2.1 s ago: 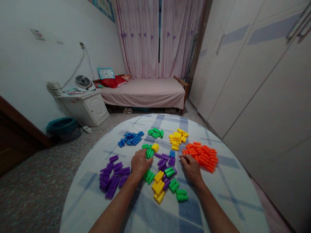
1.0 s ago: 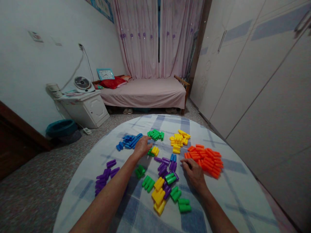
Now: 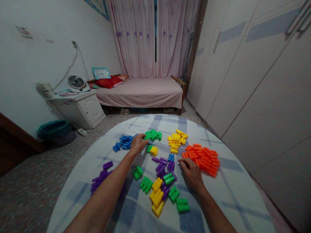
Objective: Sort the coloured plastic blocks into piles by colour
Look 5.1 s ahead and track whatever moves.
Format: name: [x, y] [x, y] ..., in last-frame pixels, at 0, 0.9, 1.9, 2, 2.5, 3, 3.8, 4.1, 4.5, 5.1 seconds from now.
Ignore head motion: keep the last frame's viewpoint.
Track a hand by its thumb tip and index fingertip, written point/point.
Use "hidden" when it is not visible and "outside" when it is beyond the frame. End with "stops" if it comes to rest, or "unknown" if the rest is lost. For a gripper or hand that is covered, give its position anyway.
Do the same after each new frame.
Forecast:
green plastic block: [138, 173] [138, 173] [138, 173] [138, 173] [139, 165] [148, 136] hidden hidden hidden hidden
small yellow plastic block: [154, 151] [154, 151] [154, 151] [154, 151] [154, 151] [154, 151] [154, 151] [152, 152] [164, 142] [178, 139]
left hand: [147, 140]/[146, 137] [150, 153]/[153, 146] [144, 149]/[145, 142] [140, 163]/[144, 154] [140, 170]/[143, 158] [151, 138]/[149, 132] [148, 162]/[151, 162] stops
right hand: [181, 162]/[178, 162] [181, 162]/[178, 162] [181, 162]/[178, 162] [181, 163]/[178, 162] [181, 163]/[178, 162] [181, 162]/[178, 162] [166, 158]/[164, 151] [151, 156]/[150, 147] [162, 144]/[162, 139] [179, 140]/[178, 136]

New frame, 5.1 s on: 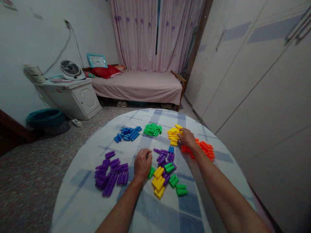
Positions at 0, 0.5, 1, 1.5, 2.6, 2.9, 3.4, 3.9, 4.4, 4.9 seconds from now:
yellow plastic block: [158, 172] [157, 175] [159, 171] [164, 152] [163, 149] [186, 130] [179, 128] hidden hidden hidden
yellow plastic block: [158, 183] [157, 183] [154, 177] [158, 153] [157, 151] [149, 147] [150, 148] [153, 148] [178, 133] hidden
left hand: [150, 154]/[152, 153] [150, 154]/[152, 153] [150, 154]/[152, 153] [155, 157]/[157, 148] [158, 153]/[157, 151] [151, 148]/[150, 146] [153, 149]/[152, 146] [151, 149]/[148, 141] [151, 147]/[150, 144] [151, 148]/[152, 147]
right hand: [179, 134]/[178, 130] [162, 185]/[155, 173] [159, 181]/[157, 172] [162, 156]/[162, 151] [166, 148]/[162, 145] [185, 131]/[185, 128] [179, 129]/[179, 126] [156, 150]/[151, 142] [173, 134]/[176, 129] [181, 139]/[180, 136]

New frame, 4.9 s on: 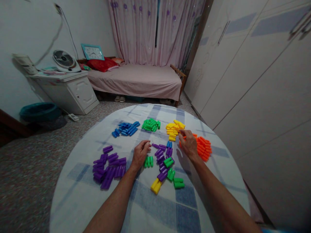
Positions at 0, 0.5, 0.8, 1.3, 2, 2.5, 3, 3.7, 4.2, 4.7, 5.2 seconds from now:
green three-prong block: [149, 162] [149, 162] [150, 161] [151, 149] [149, 129] hidden hidden hidden hidden hidden hidden
blue plastic block: [169, 144] [169, 144] [169, 144] [169, 144] [169, 144] [170, 144] [140, 127] [136, 129] hidden hidden hidden
purple plastic block: [162, 147] [162, 147] [162, 147] [162, 147] [162, 147] [162, 147] [162, 147] [162, 147] [162, 147] [162, 146] [149, 143]
left hand: [149, 142]/[150, 142] [152, 149]/[153, 146] [150, 168]/[152, 155] [150, 151]/[150, 144] [149, 131]/[149, 126] [173, 147]/[169, 143] [142, 131]/[141, 126] [151, 146]/[155, 141] [154, 146]/[156, 145] [163, 148]/[164, 145] [149, 145]/[150, 144]
right hand: [180, 134]/[179, 131] [179, 148]/[175, 147] stops

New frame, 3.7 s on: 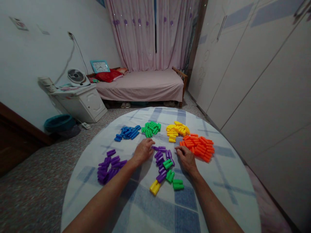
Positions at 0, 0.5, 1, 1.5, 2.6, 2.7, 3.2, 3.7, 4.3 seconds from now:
purple plastic block: [162, 149] [162, 149] [162, 148] [148, 146] [119, 153] stops
purple plastic block: [158, 155] [158, 155] [158, 155] [158, 155] [163, 149] [163, 148] [124, 150] [112, 159] hidden
left hand: [151, 148]/[155, 144] [154, 149]/[156, 147] [163, 150]/[164, 147] [148, 148]/[149, 146] [165, 150]/[164, 146] [165, 149]/[165, 146] [128, 149]/[127, 144] [115, 158]/[114, 153] [160, 154]/[163, 151]

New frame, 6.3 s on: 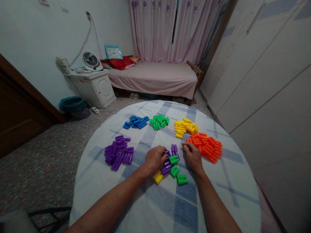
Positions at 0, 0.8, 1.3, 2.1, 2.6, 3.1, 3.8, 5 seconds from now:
yellow plastic block: [158, 177] [158, 177] [158, 177] [158, 177] [155, 176] [185, 130] hidden hidden
purple plastic block: [166, 153] [117, 149] hidden hidden hidden hidden hidden hidden
purple plastic block: [166, 170] [166, 170] [166, 170] [166, 170] [166, 170] [166, 170] [166, 170] [132, 143]
left hand: [167, 155]/[167, 153] [120, 148]/[121, 144] unknown
right hand: [184, 145]/[182, 144] [184, 146]/[182, 144] [184, 145]/[182, 144] [172, 157]/[170, 149] [154, 182]/[152, 175] [183, 130]/[185, 128] [184, 147]/[182, 145] [185, 147]/[182, 145]

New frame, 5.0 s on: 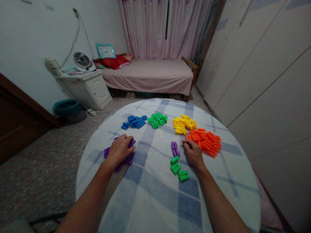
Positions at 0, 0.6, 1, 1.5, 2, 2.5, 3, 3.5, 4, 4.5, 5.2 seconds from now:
purple plastic block: [174, 146] [174, 146] [176, 147] [159, 144] [144, 140] [131, 137] stops
purple plastic block: [176, 153] [176, 153] [176, 153] [176, 153] [176, 153] [178, 154] [147, 144] [138, 144] stops
green plastic block: [174, 161] [174, 161] [174, 161] [174, 161] [174, 161] [174, 161] [175, 158] [174, 148] [164, 124] [162, 119] hidden
left hand: [134, 146]/[135, 140] [149, 146]/[153, 139] [176, 151]/[178, 151] [151, 142]/[152, 143] [145, 141]/[147, 138] [176, 155]/[180, 153] [146, 146]/[148, 143] [155, 152]/[159, 146] [158, 154]/[163, 149] stops
right hand: [185, 144]/[182, 142] [185, 144]/[182, 142] [185, 144]/[182, 142] [185, 143]/[182, 142] [185, 143]/[182, 142] [183, 145]/[182, 143] [177, 158]/[176, 159] [176, 149]/[174, 149] [166, 124]/[166, 124] [165, 123]/[165, 121] [178, 175]/[177, 162]

